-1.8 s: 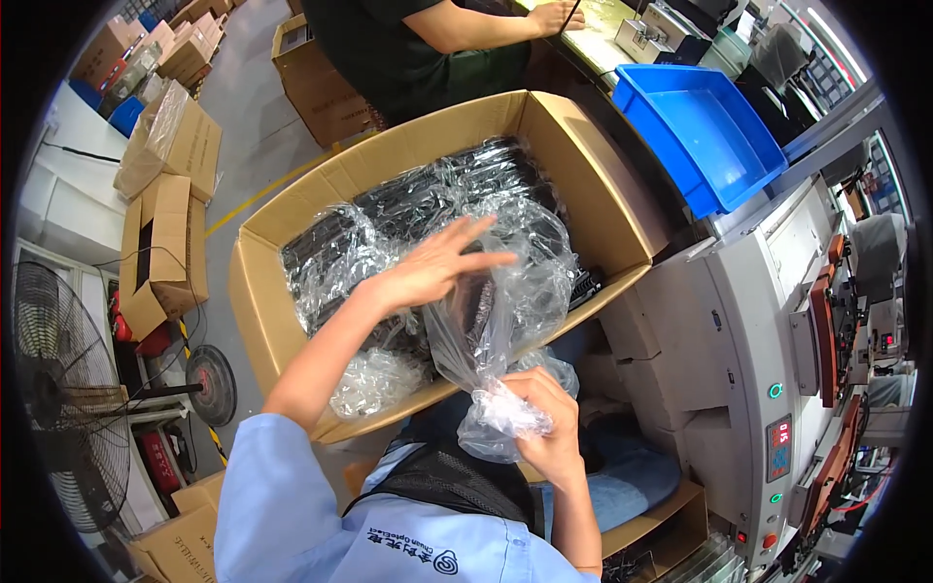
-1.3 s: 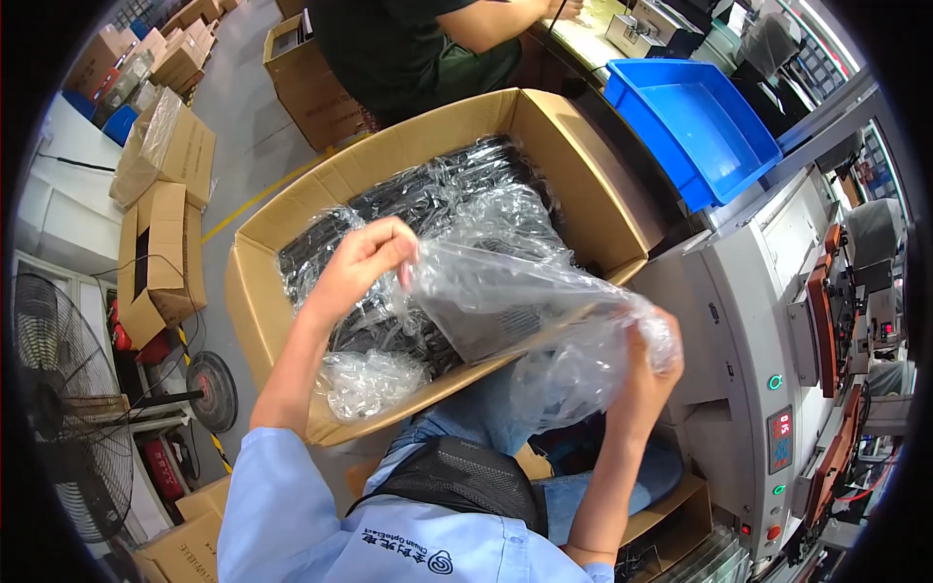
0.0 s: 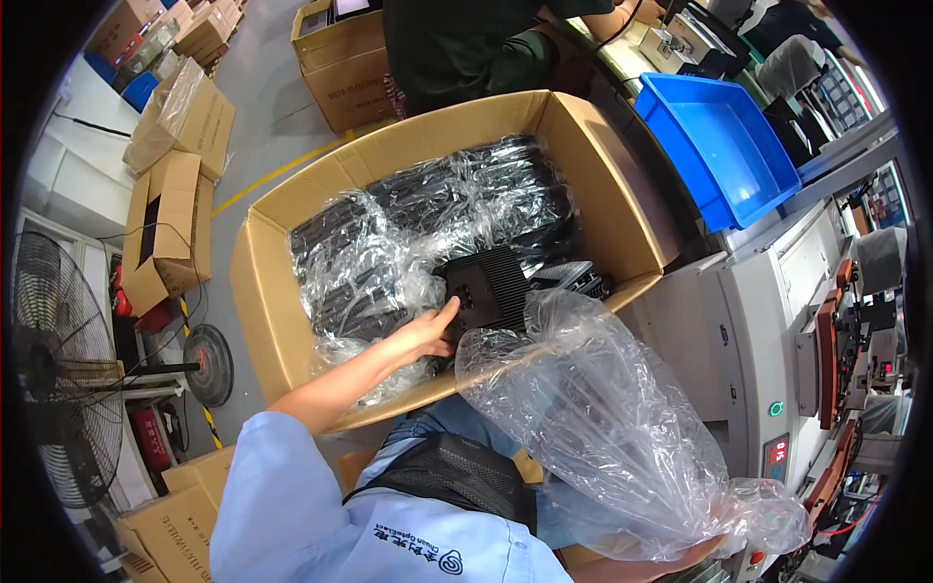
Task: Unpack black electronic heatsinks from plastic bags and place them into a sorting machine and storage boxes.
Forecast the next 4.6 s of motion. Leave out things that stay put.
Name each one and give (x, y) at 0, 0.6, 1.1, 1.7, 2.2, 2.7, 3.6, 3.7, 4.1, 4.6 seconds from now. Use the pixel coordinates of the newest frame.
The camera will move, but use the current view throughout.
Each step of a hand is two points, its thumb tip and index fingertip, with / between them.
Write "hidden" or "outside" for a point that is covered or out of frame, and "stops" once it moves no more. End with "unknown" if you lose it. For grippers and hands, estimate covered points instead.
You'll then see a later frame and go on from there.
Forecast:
wad of clear plastic bags: (758, 517) (786, 526) (778, 562) (634, 508) (583, 518) (587, 516) (598, 424) (595, 431) (555, 451) (603, 434)
stack of black heatsinks: (485, 289) (491, 292) (479, 332) stops
clear plastic bag: (598, 415) (608, 417) (680, 411) (618, 421) (593, 434) (601, 438) hidden hidden hidden hidden
stack of black heatsinks: (510, 222) (510, 222) (510, 222) (521, 222) (541, 244) (541, 208) (493, 206) (495, 205) (473, 241) (475, 252)
clear plastic bag: (493, 222) (493, 222) (493, 222) (517, 222) (543, 243) (549, 219) (531, 223) (534, 229) (531, 240) (552, 249)
left hand: (459, 303)/(457, 322) (479, 290)/(485, 298) (451, 318)/(462, 334) (517, 240)/(510, 206) (531, 262)/(538, 232) (526, 221)/(520, 172) (425, 205)/(460, 206) (432, 211)/(461, 211) (420, 231)/(443, 228) (420, 252)/(448, 225)
right hand: (676, 509)/(703, 484) (700, 499)/(720, 482) (708, 512)/(721, 499) (676, 502)/(696, 501) (631, 493)/(633, 499) (637, 493)/(653, 477) (511, 369)/(526, 360) (505, 394)/(512, 389) (579, 373)/(573, 370) (552, 342)/(620, 304)

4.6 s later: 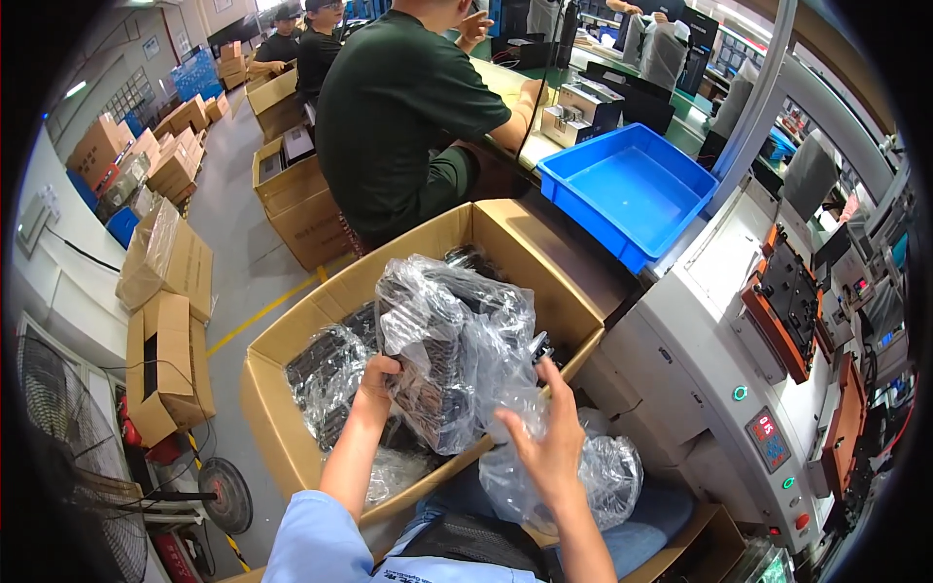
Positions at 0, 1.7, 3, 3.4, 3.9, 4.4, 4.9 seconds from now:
wad of clear plastic bags: (576, 474) (524, 492) (745, 518) (737, 537) (561, 577) (709, 545) (623, 460)
stack of black heatsinks: (437, 357) (471, 309) (493, 359) (517, 347) (499, 346) stops
clear plastic bag: (464, 343) (475, 312) (635, 350) (704, 350) (691, 366) (693, 540) hidden
left hand: (394, 366)/(413, 340) (448, 313)/(440, 285) (484, 334)/(471, 326) (514, 342)/(507, 334) (606, 556)/(663, 523) outside (651, 472)/(651, 436)
right hand: (510, 412)/(557, 365) (535, 384)/(540, 372) (811, 499)/(804, 498) (679, 564)/(673, 556) (546, 568)/(551, 556) (794, 510)/(793, 500) (610, 503)/(623, 477)

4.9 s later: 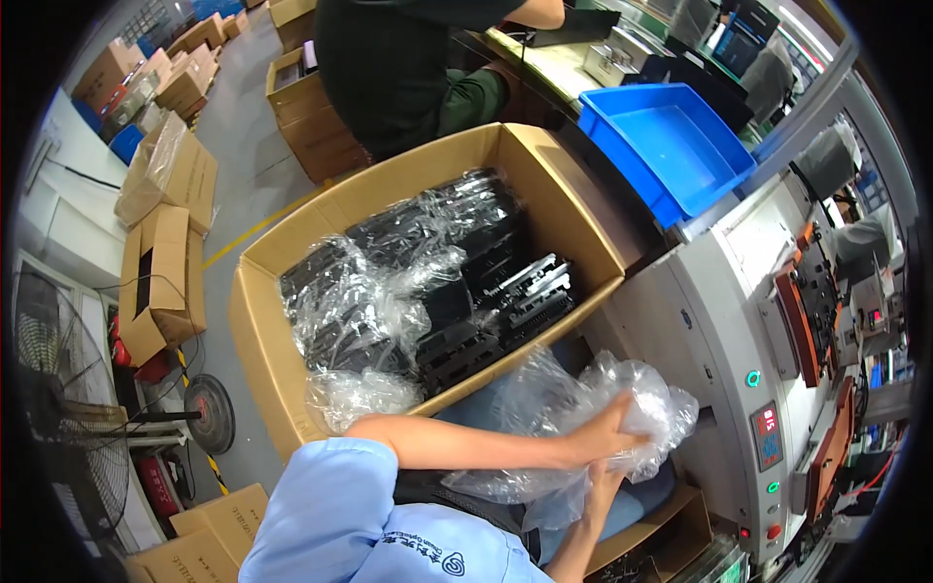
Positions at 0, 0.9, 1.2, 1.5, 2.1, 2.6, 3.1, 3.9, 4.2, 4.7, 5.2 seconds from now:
wad of clear plastic bags: (620, 420) (564, 503) (561, 505) (554, 506) (551, 495) (490, 441) (450, 384) (597, 477) (585, 464) (534, 479) (513, 479)
stack of black heatsinks: (397, 242) (397, 242) (419, 267) (431, 265) (420, 272) (427, 294) (429, 261) (464, 310) (461, 300) (447, 301) (450, 305)
clear plastic bag: (411, 254) (411, 254) (431, 266) (442, 265) (427, 263) (439, 276) (442, 221) (452, 277) (464, 271) (450, 232) (687, 340)
left hand: (648, 439)/(653, 400) (444, 298)/(430, 255) (455, 318)/(451, 278) (463, 321)/(459, 282) (393, 248)/(393, 228) (381, 249)/(410, 238) (416, 265)/(401, 203) (488, 358)/(486, 320) (453, 300)/(455, 296) (427, 150)/(429, 168) (746, 303)/(762, 295)
right hand: (600, 463)/(615, 437) (587, 487)/(608, 474) (589, 481)/(607, 465) (573, 478)/(582, 469) (594, 460)/(605, 446) (520, 355)/(535, 350) (490, 273)/(494, 275) (543, 342)/(543, 341) (567, 359)/(564, 357) (554, 400)/(555, 387) (526, 398)/(583, 336)

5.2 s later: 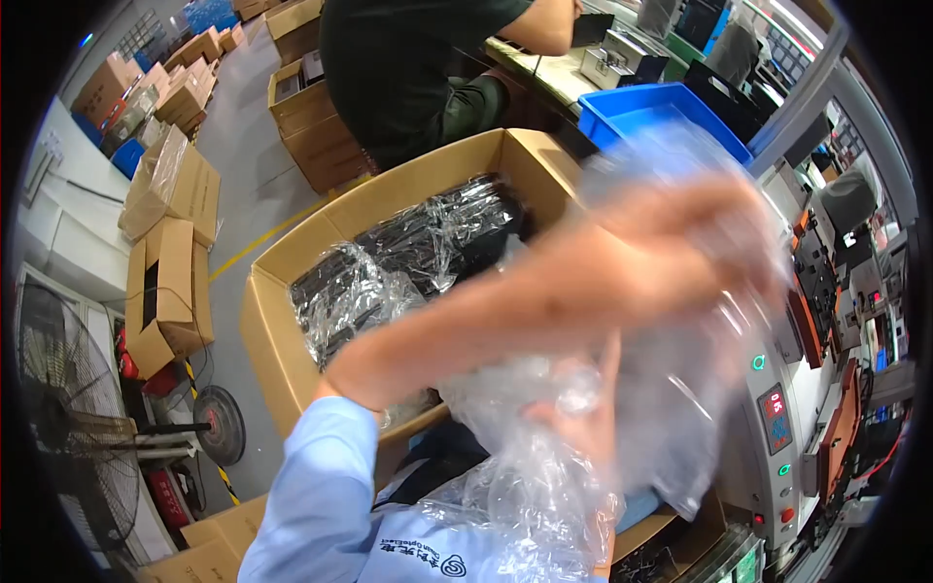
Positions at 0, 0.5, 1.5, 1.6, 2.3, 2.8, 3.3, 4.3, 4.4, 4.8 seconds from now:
wad of clear plastic bags: (525, 474) (670, 494) (616, 411) (619, 406) (639, 420) (603, 420) (621, 423) (610, 384) (618, 411) (597, 438)
clear plastic bag: (685, 321) (748, 406) hidden hidden hidden hidden hidden hidden hidden hidden
left hand: (736, 279)/(752, 271) (659, 472)/(700, 430) (617, 414)/(634, 395) (615, 429)/(635, 406) (568, 435)/(577, 427) (585, 411)/(600, 391) (580, 390)/(580, 392) (598, 392)/(611, 369) (606, 424)/(619, 386) (571, 407)/(584, 388)
right hand: (534, 393)/(586, 330) (697, 425)/(723, 400) (616, 427)/(670, 400) (605, 431)/(654, 394) (645, 433)/(646, 413) (602, 439)/(620, 414) (602, 447)/(618, 427) (571, 459)/(649, 416) (570, 450)/(637, 403) (605, 449)/(623, 428)

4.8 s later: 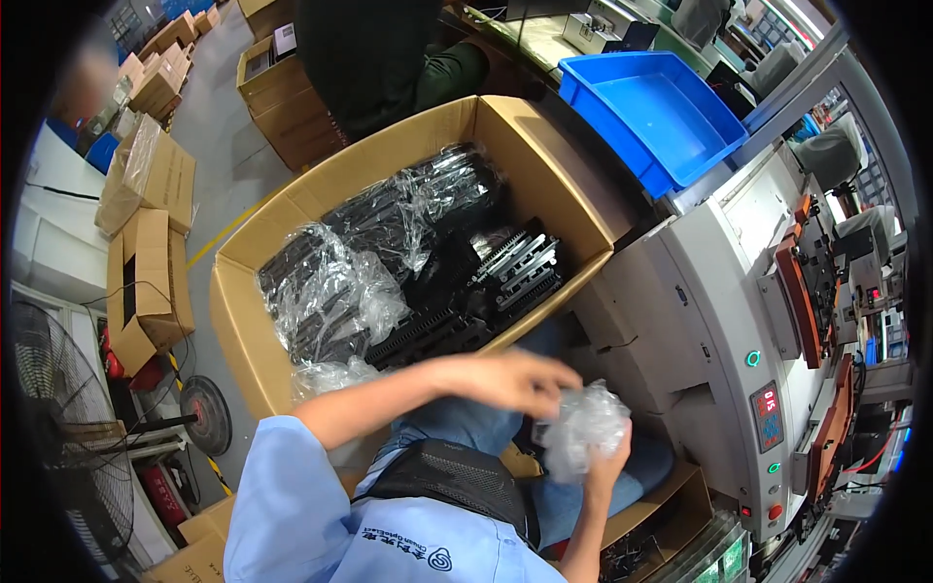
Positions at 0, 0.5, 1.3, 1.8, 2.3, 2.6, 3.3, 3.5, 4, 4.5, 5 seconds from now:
wad of clear plastic bags: (583, 427) (575, 456) (569, 455) (562, 455) (560, 457) (556, 456) (559, 453) (558, 455) (564, 454) (587, 463) (581, 461)
stack of black heatsinks: (440, 296) (459, 282) (472, 263) (437, 302) stops
stack of black heatsinks: (379, 226) (379, 226) (379, 226) (379, 226) (391, 234) (398, 237) (426, 233) (438, 231) (405, 223) (352, 216) (314, 187)
clear plastic bag: (397, 229) (397, 229) (397, 229) (397, 229) (406, 235) (409, 238) (430, 229) (446, 226) (409, 223) (359, 220) (333, 189)
left hand: (554, 399)/(569, 377) (490, 272)/(477, 258) (500, 239)/(493, 210) (414, 285)/(412, 275) (402, 266)/(393, 227) (397, 278)/(397, 243) (400, 267)/(389, 230) (404, 277)/(395, 245) (386, 247)/(367, 217) (339, 221)/(330, 205) (287, 198)/(284, 182)
right hand: (591, 440)/(610, 417) (583, 460)/(603, 445) (573, 457)/(595, 442) (569, 452)/(580, 440) (570, 451)/(582, 436) (572, 449)/(577, 434) (582, 440)/(580, 436) (580, 441)/(578, 436) (597, 447)/(588, 430) (613, 456)/(593, 444) (616, 439)/(597, 436)

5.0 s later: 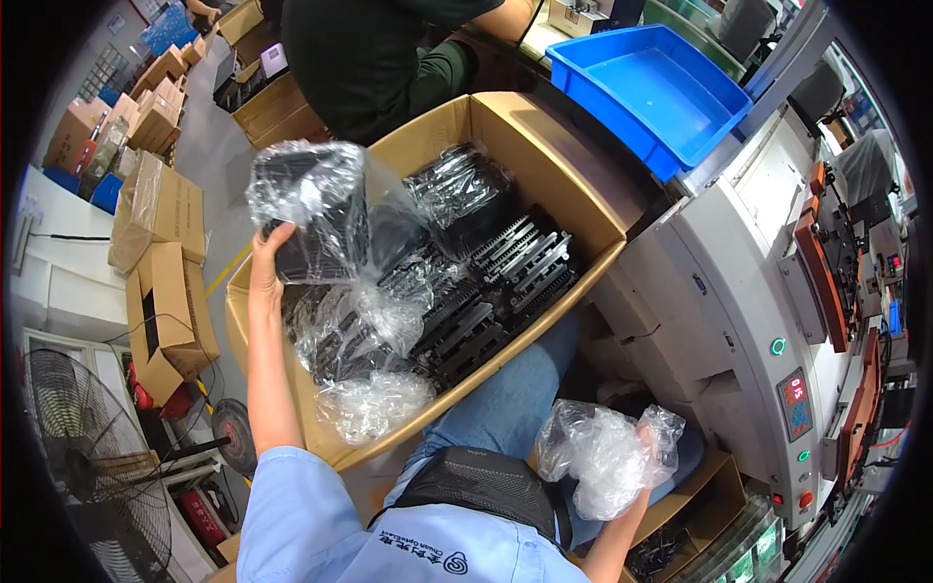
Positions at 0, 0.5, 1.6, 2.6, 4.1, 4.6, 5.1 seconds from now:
wad of clear plastic bags: (609, 456) (512, 423) (563, 405) (647, 409) (624, 547) (621, 574) (573, 469)
stack of black heatsinks: (313, 211) (371, 205) (493, 273) (421, 311) (438, 284) stops
clear plastic bag: (332, 211) (409, 206) (499, 295) (365, 284) (687, 383) (640, 446) (579, 458)
left hand: (288, 225)/(284, 209) (331, 221)/(331, 203) (452, 291)/(443, 244) (172, 250)/(190, 216) (633, 400)/(656, 406) (574, 440)/(590, 444) (570, 566)/(588, 567)
right hand: (644, 432)/(625, 430) (520, 393)/(542, 332) (606, 379)/(607, 361) (710, 358)/(719, 328) (657, 533)/(672, 485) (650, 550)/(655, 529) (568, 439)/(561, 434)

